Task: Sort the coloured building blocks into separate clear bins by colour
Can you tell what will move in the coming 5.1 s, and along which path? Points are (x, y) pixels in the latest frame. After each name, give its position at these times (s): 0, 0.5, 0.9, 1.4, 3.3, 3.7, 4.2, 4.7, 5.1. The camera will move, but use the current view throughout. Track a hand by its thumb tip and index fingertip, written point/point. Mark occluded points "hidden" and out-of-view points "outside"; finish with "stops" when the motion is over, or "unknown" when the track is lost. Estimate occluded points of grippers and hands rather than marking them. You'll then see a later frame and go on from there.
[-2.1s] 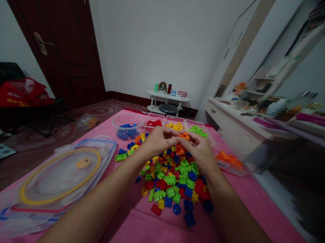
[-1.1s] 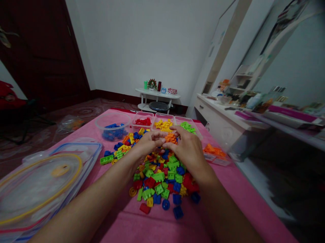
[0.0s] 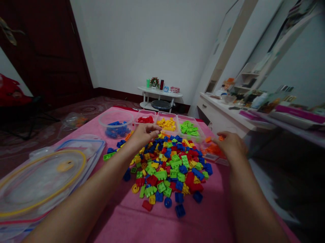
bunch of orange blocks: hidden hidden (162, 150) (164, 143) hidden hidden hidden (157, 134) (169, 131)
blue block: hidden hidden hidden (160, 138) (135, 114) hidden hidden hidden hidden
left hand: (162, 134)/(163, 132) (170, 156)/(172, 152) (164, 141)/(163, 146) (163, 131)/(165, 136) (140, 108)/(141, 109) (125, 111)/(125, 109) (149, 139)/(156, 132) (154, 134)/(154, 129) (165, 131)/(165, 136)
right hand: (213, 138)/(217, 134) (182, 147)/(178, 144) (188, 164)/(184, 167) (183, 165)/(174, 164) (180, 132)/(176, 129) (182, 132)/(179, 130) (171, 153)/(160, 151) (166, 141)/(167, 134) (168, 136)/(169, 131)

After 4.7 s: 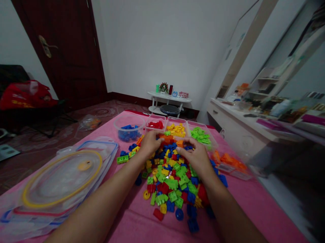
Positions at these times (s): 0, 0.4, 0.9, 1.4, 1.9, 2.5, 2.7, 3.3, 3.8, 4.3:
bunch of orange blocks: (168, 140) (181, 138) (229, 139) (228, 158) hidden hidden hidden hidden hidden hidden
left hand: (165, 140)/(165, 135) (177, 138)/(177, 142) (178, 143)/(178, 144) (170, 142)/(171, 141) (156, 141)/(153, 138) (149, 137)/(151, 136) (145, 140)/(144, 138) (143, 140)/(143, 138) (145, 141)/(146, 139) (163, 139)/(167, 138)
right hand: (178, 147)/(179, 141) (181, 143)/(182, 138) (219, 141)/(222, 138) (226, 144)/(228, 138) (182, 156)/(180, 147) (181, 156)/(179, 148) (181, 155)/(178, 148) (180, 155)/(178, 148) (180, 156)/(178, 148) (179, 155)/(178, 145)

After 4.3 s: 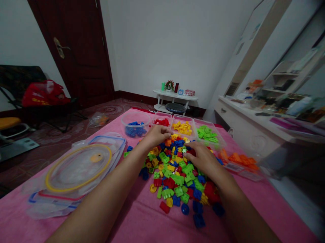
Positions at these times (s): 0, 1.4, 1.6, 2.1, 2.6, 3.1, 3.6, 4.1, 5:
bunch of orange blocks: (174, 138) (185, 139) (184, 139) (183, 140) stops
left hand: (169, 136)/(173, 135) (168, 142)/(174, 142) (170, 141)/(174, 140) (173, 144)/(173, 143) (171, 144)/(174, 144) (169, 145)/(171, 145) (166, 146)/(171, 146) (166, 146)/(168, 144) (187, 131)/(177, 138)
right hand: (185, 152)/(184, 143) (186, 142)/(189, 138) (186, 142)/(188, 138) (185, 142)/(186, 138) (184, 143)/(185, 139) (184, 144)/(184, 139) (184, 143)/(185, 139) (184, 143)/(188, 143) (185, 142)/(187, 141)

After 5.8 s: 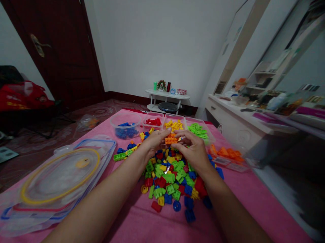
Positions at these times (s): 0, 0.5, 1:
bunch of orange blocks: (171, 139) (172, 138) (205, 131)
right hand: (173, 144)/(175, 139) (174, 143)/(177, 138) (206, 135)/(209, 131)

